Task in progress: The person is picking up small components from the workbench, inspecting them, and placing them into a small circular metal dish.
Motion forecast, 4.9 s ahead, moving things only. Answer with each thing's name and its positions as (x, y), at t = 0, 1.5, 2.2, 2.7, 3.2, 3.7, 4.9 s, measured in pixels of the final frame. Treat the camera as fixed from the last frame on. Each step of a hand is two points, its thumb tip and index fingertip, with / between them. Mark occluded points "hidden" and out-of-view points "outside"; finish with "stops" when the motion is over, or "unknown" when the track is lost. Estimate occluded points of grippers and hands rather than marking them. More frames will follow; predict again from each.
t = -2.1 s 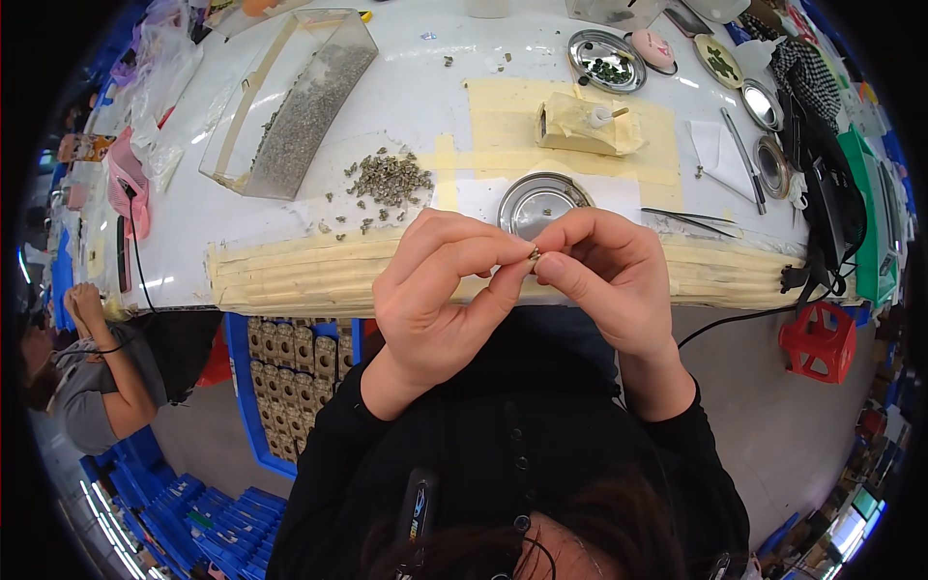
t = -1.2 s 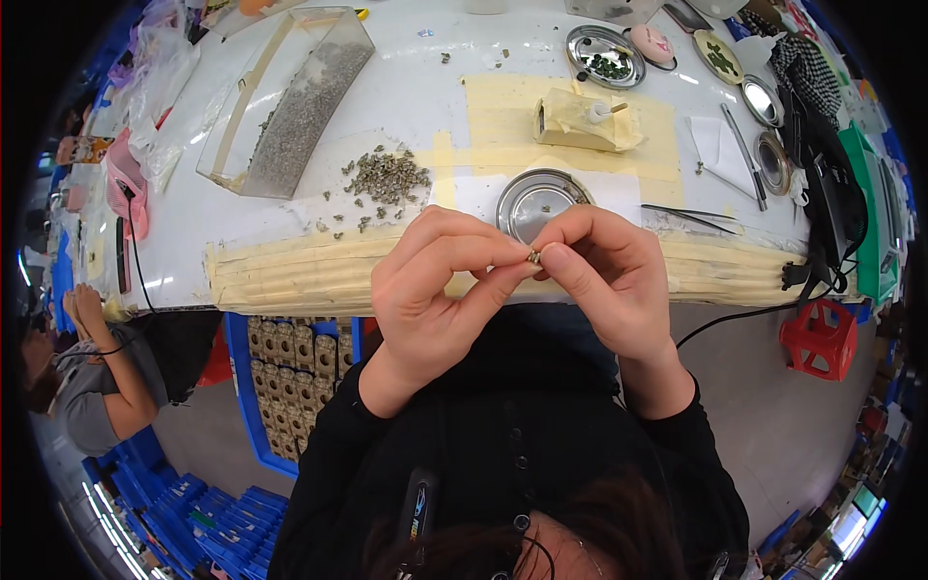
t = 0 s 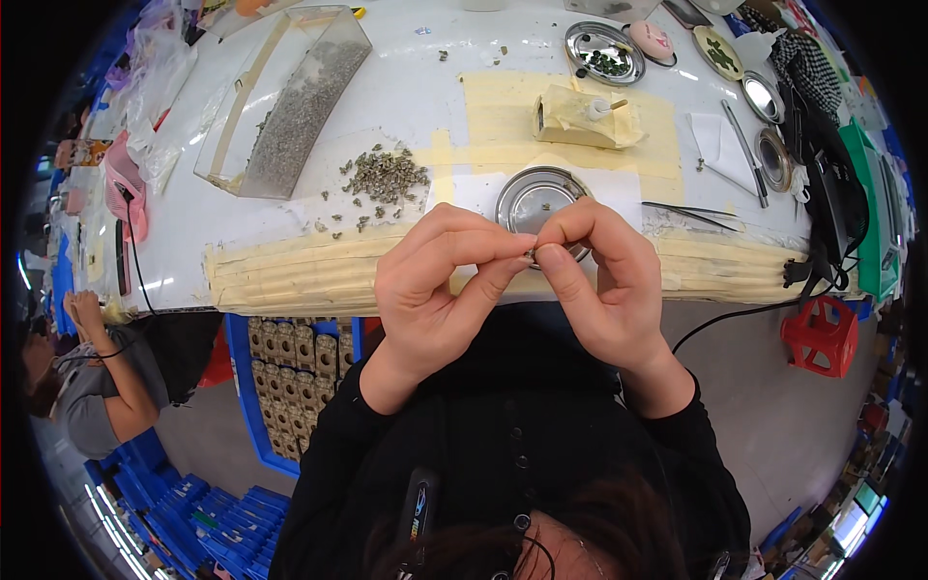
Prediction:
small metal component: (531, 254) (535, 250) (533, 245) (584, 201) hidden hidden hidden
left hand: (514, 261)/(517, 242) (521, 256)/(529, 233) (521, 256)/(515, 235) (476, 225)/(477, 205) (477, 233)/(472, 218) (484, 240)/(479, 226) (418, 179)/(415, 172)
right hand: (541, 252)/(545, 247) (541, 250)/(545, 243) (544, 244)/(544, 230) (593, 208)/(597, 191) (565, 248)/(574, 234) (581, 220)/(592, 216) (714, 166)/(716, 163)

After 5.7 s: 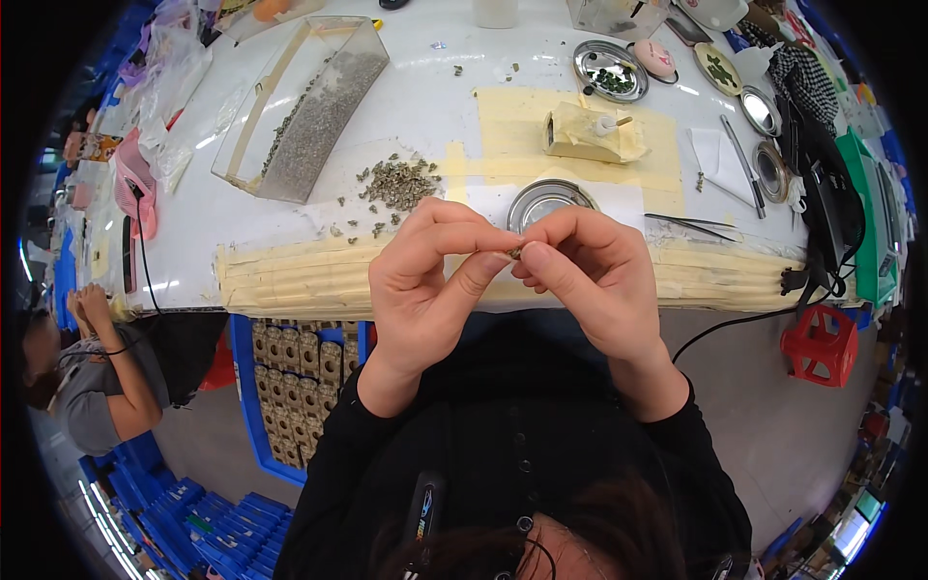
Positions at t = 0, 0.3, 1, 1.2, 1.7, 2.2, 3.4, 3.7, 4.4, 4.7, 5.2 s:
small metal component: (516, 252) (520, 261) (517, 254) (521, 256) (530, 270) (531, 257) hidden hidden hidden hidden hidden
left hand: (503, 262)/(508, 240) (506, 268)/(509, 244) (506, 264)/(502, 245) (508, 264)/(504, 245) (521, 275)/(518, 258) (510, 263)/(511, 250) (460, 191)/(457, 186) (448, 180)/(440, 179) (523, 265)/(521, 245) stops
right hand: (527, 256)/(523, 254) (534, 259)/(527, 259) (538, 260)/(527, 254) (537, 260)/(531, 255) (540, 264)/(527, 263) (547, 253)/(535, 255) (630, 229)/(621, 225) (613, 234)/(606, 233) (542, 254)/(537, 256) (539, 260)/(535, 258) (543, 257)/(548, 245)

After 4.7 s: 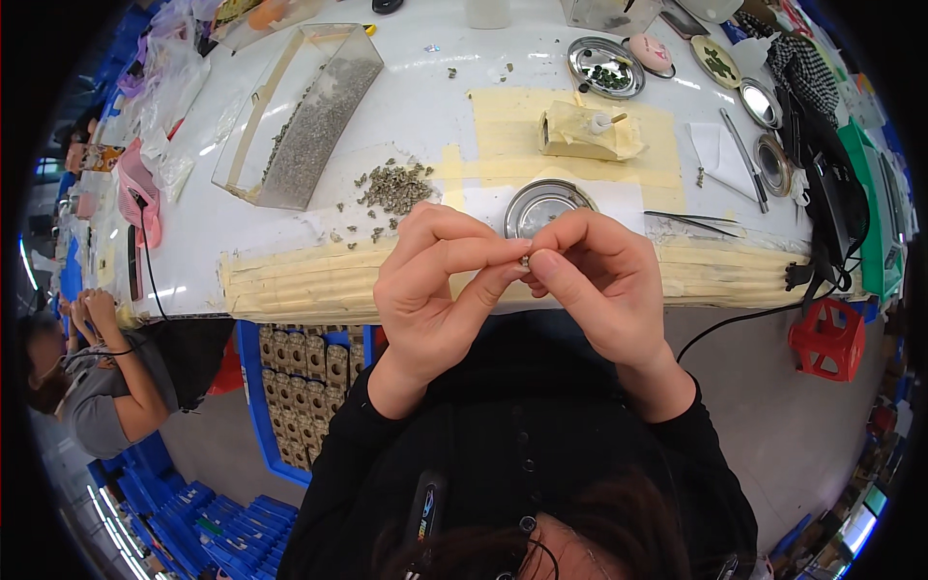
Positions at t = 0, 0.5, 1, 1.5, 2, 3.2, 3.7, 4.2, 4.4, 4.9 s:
small metal component: (525, 261) (527, 255) (532, 263) (533, 263) (521, 256) (520, 257) (531, 270) (525, 268) (530, 274) (535, 277)
left hand: (518, 270)/(516, 245) (519, 269)/(512, 245) (519, 276)/(515, 254) (521, 275)/(516, 253) (517, 271)/(511, 254) (497, 255)/(521, 244) (520, 281)/(523, 260) stops
right hand: (535, 261)/(532, 259) (539, 258)/(544, 246) (539, 263)/(539, 251) (536, 265)/(532, 256) (547, 262)/(548, 248) (528, 267)/(538, 248) (539, 269)/(540, 253) (539, 273)/(534, 263) (544, 278)/(532, 271) (548, 275)/(546, 270)

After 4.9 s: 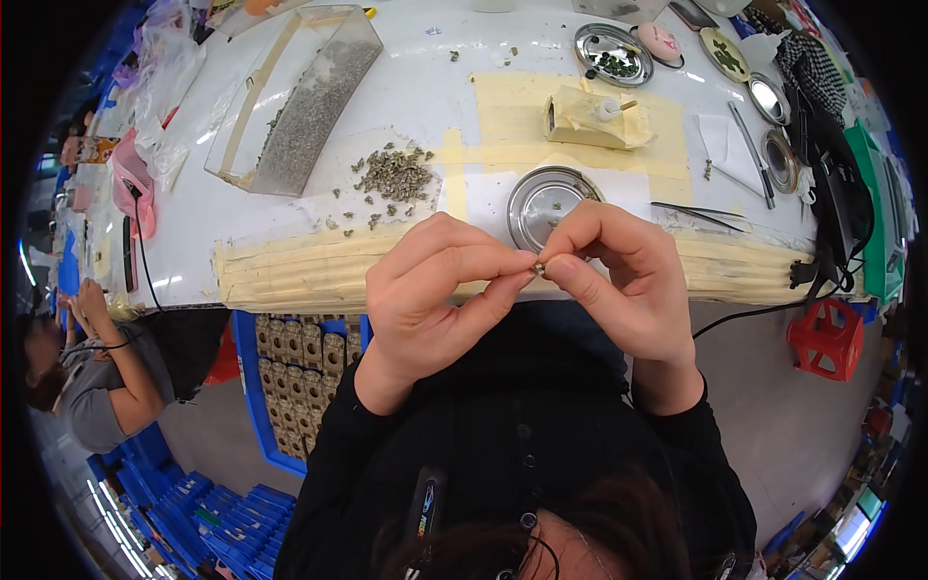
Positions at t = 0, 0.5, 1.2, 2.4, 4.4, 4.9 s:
small metal component: (539, 267) (546, 258) (550, 235) (550, 229) stops
needle applicator with yellowish handle: (626, 106) (626, 106) (626, 106) (626, 106) (600, 218) (600, 210)
left hand: (518, 274)/(523, 251) (532, 269)/(534, 243) (530, 247)/(531, 225) (531, 241)/(534, 217) (526, 233)/(528, 212) (526, 233)/(528, 212)
right hand: (553, 265)/(550, 260) (556, 252)/(542, 256) (561, 241)/(569, 231) (569, 224)/(574, 213) (628, 221)/(628, 197) (639, 212)/(627, 186)

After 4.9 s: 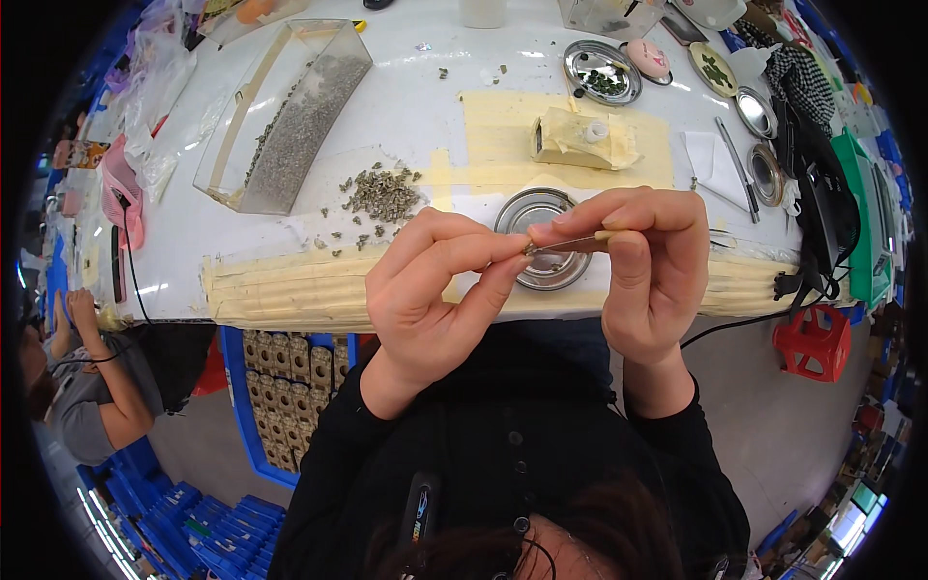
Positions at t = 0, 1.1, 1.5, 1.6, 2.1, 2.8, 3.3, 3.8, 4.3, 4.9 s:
small metal component: (531, 249) (528, 259) (531, 266) (528, 266) (535, 281) (540, 316) (536, 329) (542, 329) (545, 325) (551, 323)
needle applicator with yellowish handle: (586, 238) (614, 129) stops
left hand: (513, 256)/(515, 237) (513, 264)/(518, 248) (507, 269)/(516, 253) (512, 271)/(518, 251) (517, 283)/(524, 263) (517, 322)/(532, 308) (510, 334)/(530, 322) (517, 336)/(536, 318) (526, 327)/(541, 312) (527, 325)/(542, 310)
right hand: (624, 241)/(613, 213) (537, 258)/(532, 255) (538, 260)/(534, 260) (536, 260)/(532, 262) (540, 275)/(534, 270) (546, 323)/(541, 315) (540, 345)/(540, 324) (551, 327)/(538, 326) (556, 311)/(538, 311) (557, 315)/(543, 308)

